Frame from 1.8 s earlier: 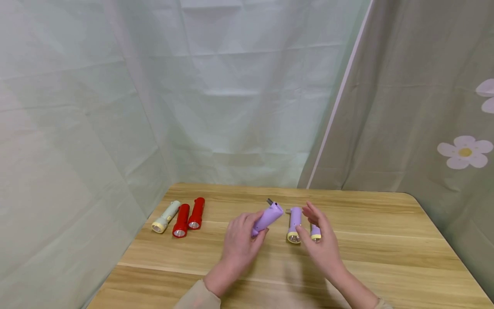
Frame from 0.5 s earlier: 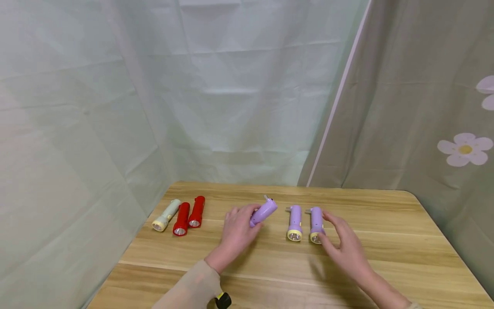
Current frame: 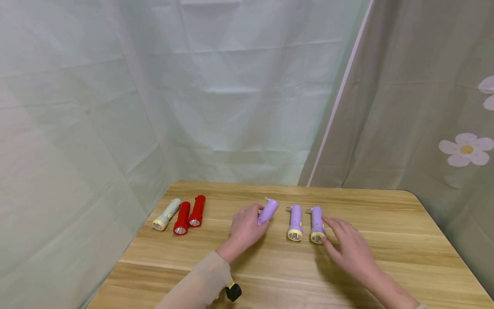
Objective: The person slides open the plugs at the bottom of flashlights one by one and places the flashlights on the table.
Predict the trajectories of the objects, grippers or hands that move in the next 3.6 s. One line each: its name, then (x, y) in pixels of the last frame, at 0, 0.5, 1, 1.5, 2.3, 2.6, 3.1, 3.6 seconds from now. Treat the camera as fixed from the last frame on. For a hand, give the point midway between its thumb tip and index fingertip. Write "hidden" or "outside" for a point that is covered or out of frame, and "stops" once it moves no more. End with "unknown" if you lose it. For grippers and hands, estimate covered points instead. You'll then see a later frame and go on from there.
purple flashlight: (266, 214) (269, 216) (274, 215) (276, 216) (276, 217) stops
left hand: (257, 216) (261, 219) (264, 220) (266, 220) (267, 218) (267, 216) (254, 207) (232, 205)
right hand: (316, 229) (316, 237) (314, 239) (312, 240) (311, 240) (312, 240) (314, 238) (308, 232)

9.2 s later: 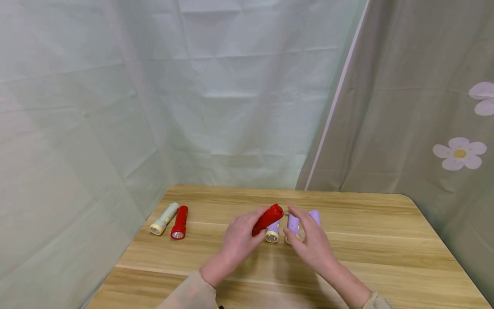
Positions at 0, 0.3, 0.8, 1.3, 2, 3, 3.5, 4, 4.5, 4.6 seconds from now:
red flashlight: (266, 221) (270, 221) (274, 222) (282, 225) (286, 226) (290, 227) stops
left hand: (259, 219) (262, 219) (268, 221) (274, 224) (279, 226) (281, 229) stops
right hand: (278, 220) (282, 219) (284, 222) (288, 221) (291, 222) (294, 223) stops

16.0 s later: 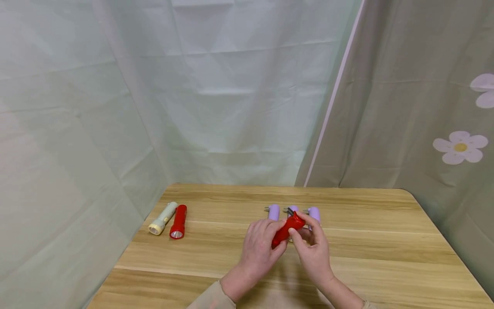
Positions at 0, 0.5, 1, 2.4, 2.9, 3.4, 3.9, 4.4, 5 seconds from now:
red flashlight: (286, 231) (286, 232) (286, 233) (274, 227) (261, 223) (252, 219) (246, 219) (249, 217) (251, 217)
left hand: (278, 231) (278, 232) (278, 233) (267, 228) (254, 223) (244, 219) stops
right hand: (285, 223) (286, 224) (285, 224) (292, 219) (300, 220) (307, 220) (311, 223) (312, 224) (310, 227)

